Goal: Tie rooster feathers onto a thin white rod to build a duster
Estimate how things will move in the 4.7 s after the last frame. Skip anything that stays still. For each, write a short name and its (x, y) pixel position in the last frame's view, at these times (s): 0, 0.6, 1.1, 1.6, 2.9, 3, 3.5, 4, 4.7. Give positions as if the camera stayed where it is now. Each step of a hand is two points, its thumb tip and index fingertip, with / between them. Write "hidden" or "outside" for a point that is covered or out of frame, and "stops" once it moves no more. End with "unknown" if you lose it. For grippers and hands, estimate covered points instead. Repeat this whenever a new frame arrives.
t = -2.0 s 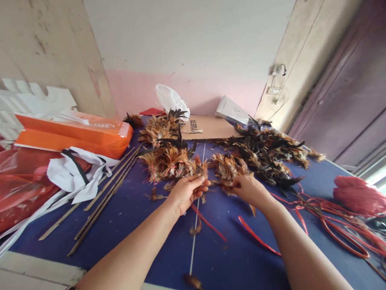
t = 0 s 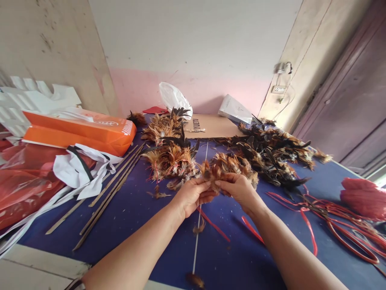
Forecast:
right hand: (216, 182)/(217, 183) (218, 182)/(220, 186) (223, 176)/(227, 181) (218, 178)/(217, 180) (217, 182)/(215, 185) (216, 182)/(213, 184) (217, 177)/(218, 180) (217, 182)/(214, 174) (220, 184)/(219, 168)

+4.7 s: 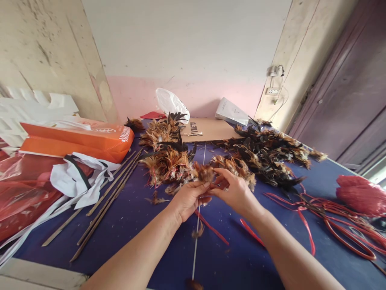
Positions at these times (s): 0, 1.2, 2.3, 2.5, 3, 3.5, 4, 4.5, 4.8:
small bunch of brown rooster feathers: (204, 176) (206, 176) (206, 177) (207, 177) (208, 178) (216, 180) (218, 181) (221, 181) (222, 187)
left hand: (209, 182)/(212, 184) (209, 183)/(212, 185) (210, 185)/(213, 185) (212, 187)/(214, 187) (213, 188)/(216, 189) (218, 190)/(218, 199) (220, 190)/(221, 205) (221, 190)/(224, 203) (223, 204)/(226, 210)
right hand: (217, 187)/(215, 171) (219, 181)/(222, 185) (212, 184)/(216, 186) (212, 185)/(215, 184) (215, 185)/(220, 185) (214, 190)/(212, 185) (212, 189)/(215, 190) (215, 188)/(216, 190) (221, 197)/(221, 197)

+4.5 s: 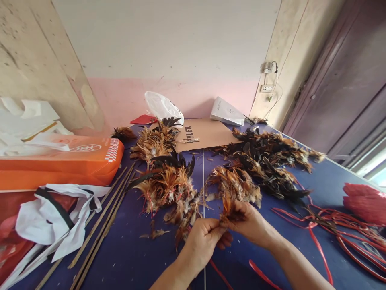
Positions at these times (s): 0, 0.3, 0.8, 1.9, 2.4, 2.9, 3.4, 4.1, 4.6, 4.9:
small bunch of brown rooster feathers: (229, 211) (232, 222) (226, 219) (207, 206) (174, 182) (126, 187) (132, 188) (200, 197) (203, 199) (204, 200)
left hand: (230, 223)/(235, 239) (236, 248)/(239, 252) (234, 242)/(234, 252) (216, 214)/(218, 214) (182, 192)/(182, 188) (142, 189)/(134, 193) (149, 186)/(143, 188) (207, 206)/(210, 202) (209, 210)/(211, 209) (212, 213)/(214, 214)
right hand: (223, 224)/(225, 225) (233, 239)/(232, 237) (225, 239)/(222, 238) (220, 224)/(215, 196) (224, 214)/(221, 209) (205, 218)/(201, 222) (188, 200)/(186, 203) (223, 200)/(221, 203) (215, 210)/(213, 205) (216, 207)/(216, 208)

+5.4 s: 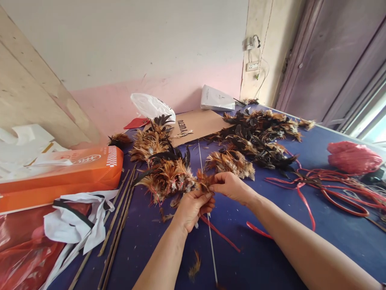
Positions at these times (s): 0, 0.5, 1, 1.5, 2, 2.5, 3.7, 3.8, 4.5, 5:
small bunch of brown rooster feathers: (204, 183) (191, 178) (184, 175) (191, 178) (196, 178) (192, 178) (175, 172) (174, 172) (182, 174) (184, 176)
left hand: (213, 194)/(213, 195) (198, 185)/(198, 183) (191, 182)/(192, 180) (198, 183)/(200, 182) (204, 187)/(207, 186) (200, 185)/(201, 183) (183, 178)/(183, 176) (183, 179)/(183, 177) (191, 182)/(193, 180) (194, 182)/(195, 181)
right hand: (211, 186)/(212, 189) (231, 166)/(231, 168) (214, 183)/(212, 183) (220, 177)/(222, 179) (210, 191)/(211, 194) (212, 184)/(214, 187) (225, 166)/(225, 167) (225, 165)/(223, 165) (231, 163)/(231, 164) (233, 159)/(234, 161)

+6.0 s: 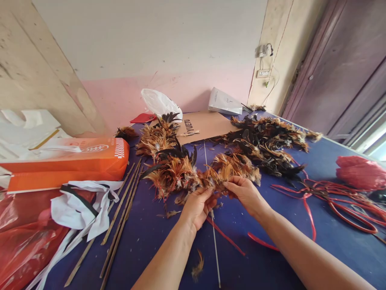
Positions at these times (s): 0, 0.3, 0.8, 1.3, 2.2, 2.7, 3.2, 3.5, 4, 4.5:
small bunch of brown rooster feathers: (209, 180) (212, 181) (214, 183) (216, 181) (217, 180) (216, 182) (218, 183) (216, 182) (215, 182) (209, 180)
left hand: (214, 188)/(215, 186) (216, 189)/(216, 188) (216, 188)/(217, 188) (217, 190)/(216, 190) (220, 192)/(221, 195) (219, 191)/(219, 190) (220, 192)/(219, 195) (222, 192)/(222, 194) (222, 193)/(222, 194) (218, 191)/(217, 192)
right hand: (224, 183)/(226, 186) (223, 189)/(225, 187) (221, 194)/(225, 196) (225, 185)/(228, 189) (222, 188)/(223, 191) (223, 190)/(226, 193) (222, 194)/(219, 195) (221, 191)/(221, 194) (222, 192)/(221, 191) (224, 193)/(219, 189)

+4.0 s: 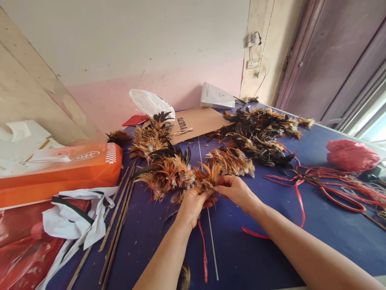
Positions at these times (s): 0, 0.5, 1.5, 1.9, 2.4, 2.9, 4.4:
small bunch of brown rooster feathers: (208, 178) (201, 177) (195, 175) (206, 179) (203, 177) (206, 178) (192, 175)
left hand: (215, 189)/(216, 189) (211, 187)/(210, 189) (202, 184)/(204, 182) (212, 189)/(214, 188) (210, 187)/(212, 187) (214, 190)/(215, 191) (201, 181)/(203, 180)
right hand: (216, 187)/(215, 187) (216, 189)/(212, 185) (222, 186)/(224, 190) (224, 186)/(227, 190) (215, 187)/(216, 188) (216, 185)/(220, 188) (218, 192)/(217, 195)

